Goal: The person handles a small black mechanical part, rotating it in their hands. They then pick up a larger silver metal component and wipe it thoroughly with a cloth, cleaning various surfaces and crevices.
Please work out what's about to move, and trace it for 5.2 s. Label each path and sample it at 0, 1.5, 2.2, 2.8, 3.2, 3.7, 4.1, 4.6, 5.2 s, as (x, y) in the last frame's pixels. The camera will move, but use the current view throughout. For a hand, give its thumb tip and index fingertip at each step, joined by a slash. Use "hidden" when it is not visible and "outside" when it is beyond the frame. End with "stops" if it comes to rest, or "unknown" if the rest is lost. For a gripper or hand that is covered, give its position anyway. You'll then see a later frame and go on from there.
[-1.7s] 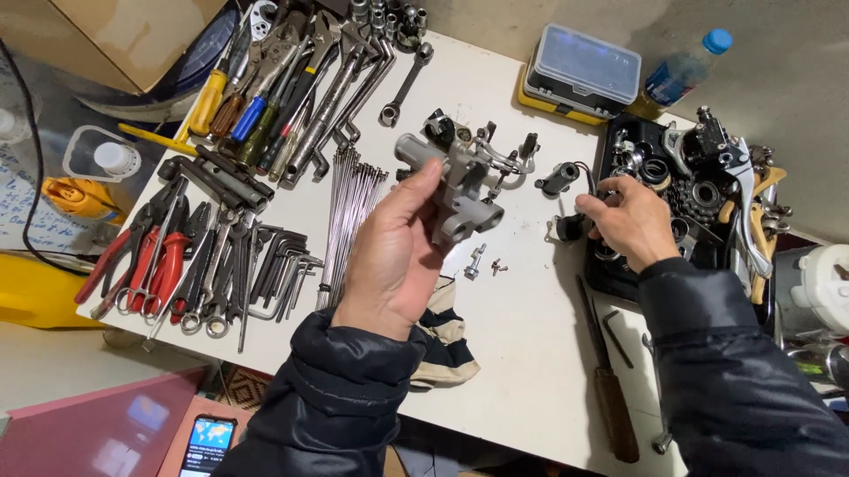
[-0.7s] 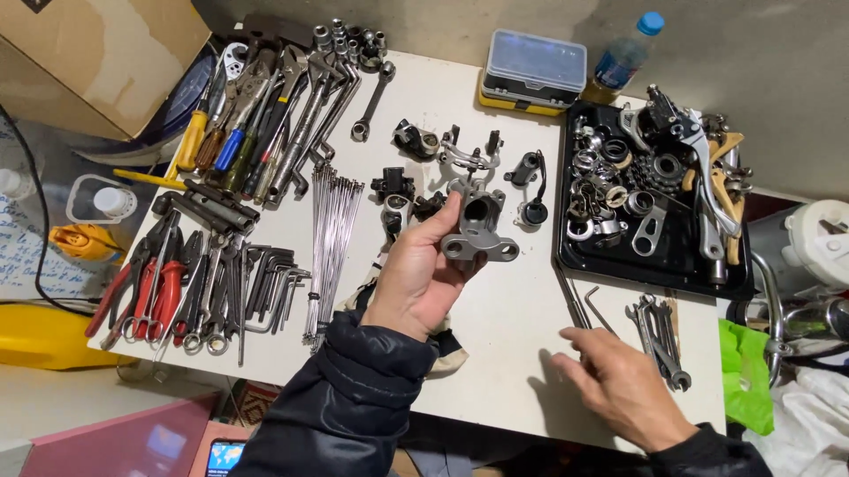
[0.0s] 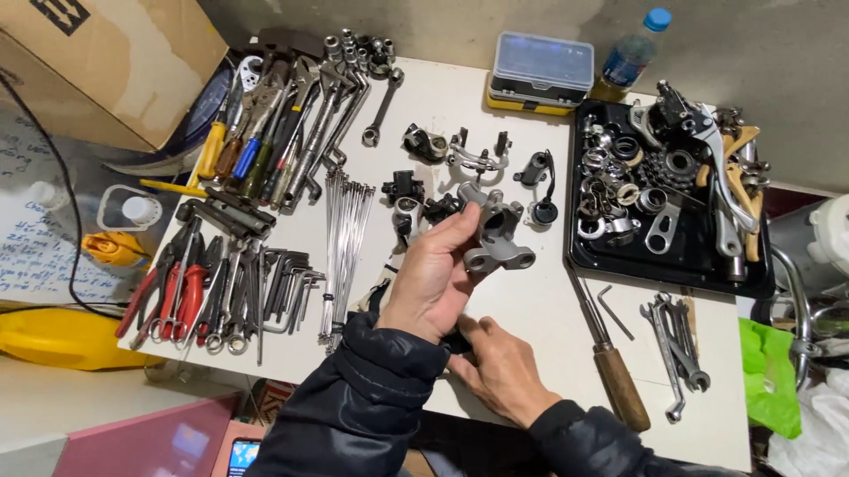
silver metal housing with cylindrical barrel: (495, 232) (474, 222) (470, 222) (492, 231) (511, 246) (518, 254) (522, 251) (504, 245) (519, 244)
beige and black striped cloth: (451, 347) (469, 361) (468, 365) (510, 333) (498, 338) (513, 343) (523, 347) (514, 335) (512, 337)
left hand: (476, 209)/(489, 207) (449, 200)/(463, 192) (446, 199)/(459, 197) (487, 224)/(493, 210) (514, 239)/(507, 229) (520, 254)/(517, 228) (524, 253)/(525, 230) (501, 227)/(510, 233) (518, 240)/(522, 234)
right hand: (446, 358)/(459, 317) (484, 357)/(476, 320) (489, 372)/(465, 358) (551, 313)/(540, 281) (491, 331)/(506, 281) (542, 316)/(517, 294) (546, 318)/(530, 285) (554, 304)/(546, 265) (525, 329)/(515, 276)

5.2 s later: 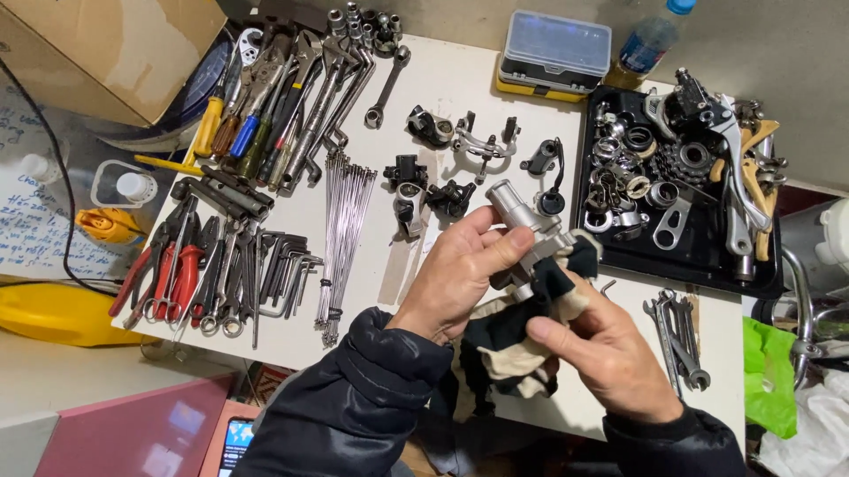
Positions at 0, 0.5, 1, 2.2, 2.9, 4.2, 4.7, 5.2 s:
silver metal housing with cylindrical barrel: (531, 236) (541, 247) (511, 231) (528, 250) (529, 250) (529, 245) (515, 249) (528, 266)
beige and black striped cloth: (517, 331) (520, 330) (543, 303) (521, 326) (520, 329) (533, 322) (524, 322) (529, 334)
left hand: (531, 232)/(534, 226) (538, 248)/(542, 219) (499, 211)/(513, 210) (532, 226)/(529, 245) (534, 228)/(527, 246) (534, 235)/(530, 225) (517, 223)/(522, 229) (539, 239)/(546, 249)
right hand: (533, 324)/(524, 269) (552, 308)/(530, 274) (607, 283)/(589, 254) (584, 297)/(558, 267) (558, 306)/(573, 260) (570, 299)/(559, 270) (548, 321)/(552, 272) (589, 306)/(593, 267)

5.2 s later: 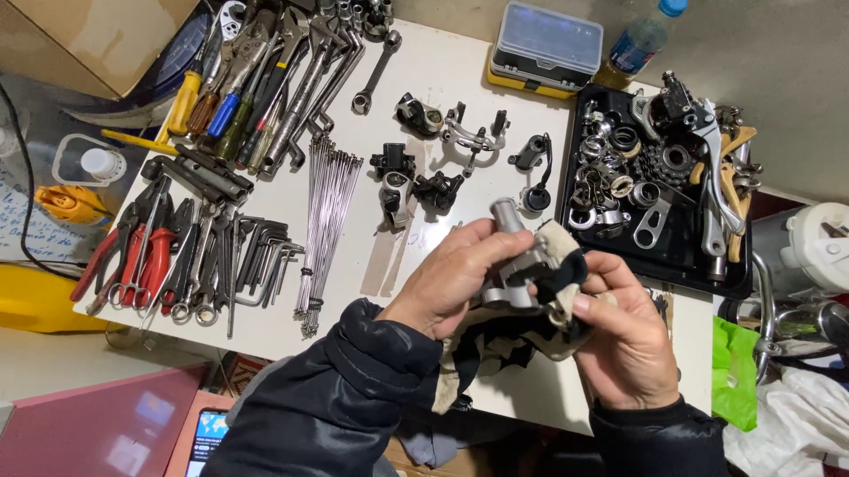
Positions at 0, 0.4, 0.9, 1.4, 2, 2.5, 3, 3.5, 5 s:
silver metal housing with cylindrical barrel: (517, 261) (514, 260) (504, 250) (510, 265) (514, 263) (523, 267) (529, 261) (529, 253) (529, 252)
beige and black striped cloth: (515, 329) (515, 330) (505, 333) (514, 326) (548, 334) (533, 361) (499, 371) (508, 370) (508, 370)
left hand: (530, 234)/(536, 244) (526, 229)/(532, 240) (506, 212)/(515, 229) (516, 223)/(529, 241) (518, 222)/(532, 221) (531, 229)/(541, 241) (537, 253)/(535, 249) (530, 236)/(533, 230) (532, 239)/(534, 230)
right hand: (576, 302)/(580, 263) (562, 308)/(554, 253) (547, 320)/(533, 315) (578, 304)/(553, 272) (616, 289)/(617, 269) (571, 330)/(545, 303) (532, 316)/(520, 302) (560, 311)/(547, 301) (545, 308)/(536, 292)

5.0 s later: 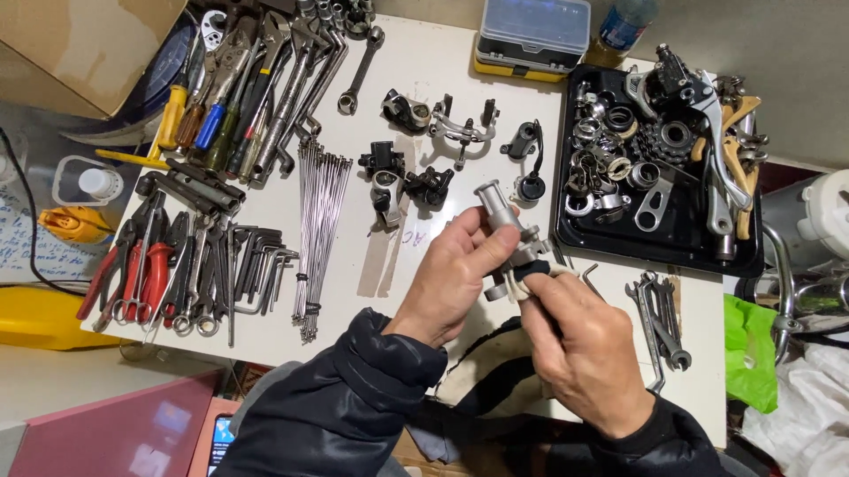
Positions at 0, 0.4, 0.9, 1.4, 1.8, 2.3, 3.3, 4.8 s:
beige and black striped cloth: (497, 364) (499, 369) (528, 360) (504, 360) (495, 368) (498, 364) (513, 355) (492, 357)
left hand: (514, 229)/(518, 220) (517, 230)/(519, 216) (504, 218)/(518, 205) (502, 219)/(511, 219) (517, 231)/(515, 227) (529, 243)/(520, 230) (530, 242)/(525, 221) (493, 221)/(507, 227)
right hand: (532, 300)/(522, 283) (541, 293)/(529, 281) (570, 281)/(542, 259) (542, 289)/(543, 271) (536, 285)/(529, 265) (537, 291)/(526, 279) (535, 283)/(524, 285) (524, 282)/(521, 256)

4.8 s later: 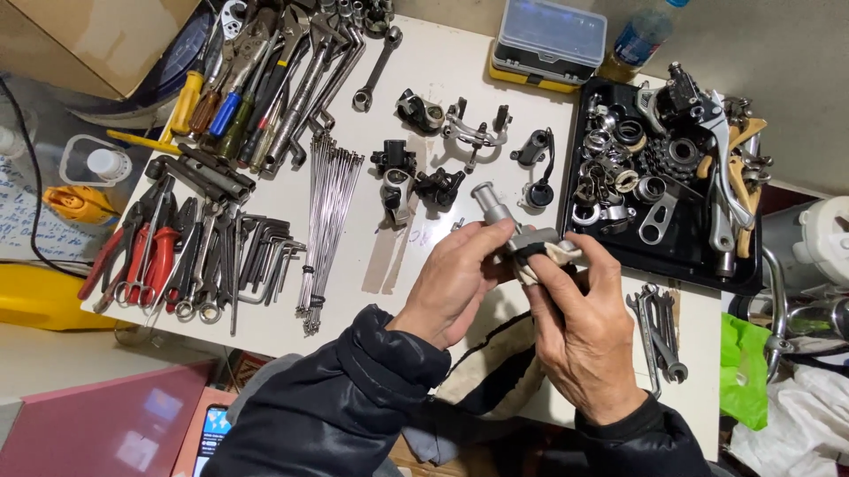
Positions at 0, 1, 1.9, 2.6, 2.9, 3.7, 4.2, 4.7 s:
silver metal housing with cylindrical barrel: (521, 236) (521, 232) (527, 237) (524, 236) (532, 234) (518, 217) (523, 231) (530, 231)
beige and black striped cloth: (497, 358) (511, 344) (514, 346) (505, 346) (502, 355) (503, 342) (495, 340) (505, 339)
left hand: (506, 223)/(518, 230) (510, 220)/(515, 241) (525, 229)/(522, 237) (518, 226)/(522, 237) (524, 232)/(525, 243) (499, 210)/(509, 214) (510, 222)/(517, 231) (519, 228)/(526, 235)
right hand: (533, 285)/(531, 259) (546, 284)/(540, 265) (535, 273)/(533, 256) (517, 296)/(527, 250) (526, 299)/(531, 255) (549, 287)/(556, 246) (513, 287)/(523, 249) (512, 293)/(516, 246)

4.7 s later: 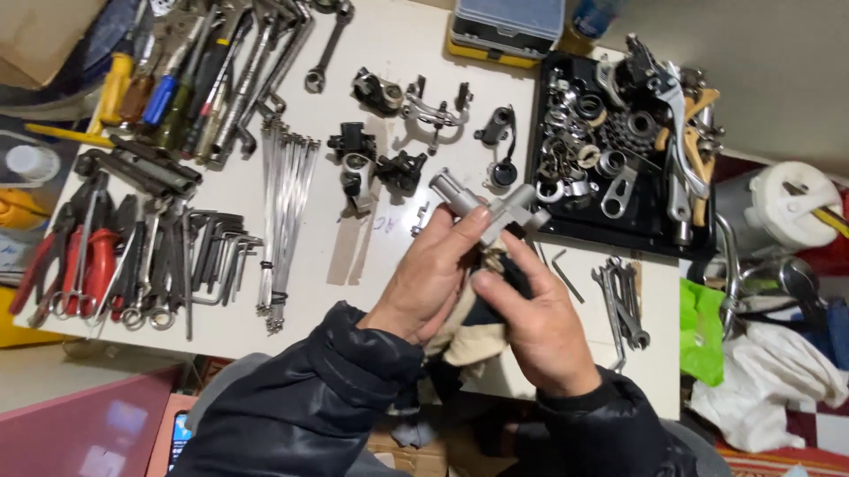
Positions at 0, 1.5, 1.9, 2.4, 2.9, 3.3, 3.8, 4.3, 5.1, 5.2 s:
silver metal housing with cylindrical barrel: (494, 213) (518, 231) (502, 231) (521, 235) (512, 228) (454, 173) (472, 196) (494, 218) (500, 222) (507, 228)
beige and black striped cloth: (475, 325) (491, 372) (468, 361) (478, 368) (476, 354) (505, 360) (496, 333) (491, 348) (486, 355) (503, 365)
left hand: (483, 210)/(490, 218) (500, 238)/(514, 218) (499, 229)/(482, 245) (506, 244)/(521, 220) (504, 235)/(507, 224) (440, 179)/(445, 199) (454, 185)/(481, 197) (488, 217)/(494, 231) (492, 232)/(499, 228) (498, 238)/(515, 223)
right hand: (479, 277)/(481, 229) (493, 320)/(483, 254) (479, 301)/(468, 243) (486, 310)/(487, 302) (482, 297)/(472, 243) (520, 316)/(510, 334) (497, 294)/(507, 224) (489, 300)/(480, 232) (481, 307)/(481, 269) (513, 314)/(506, 342)

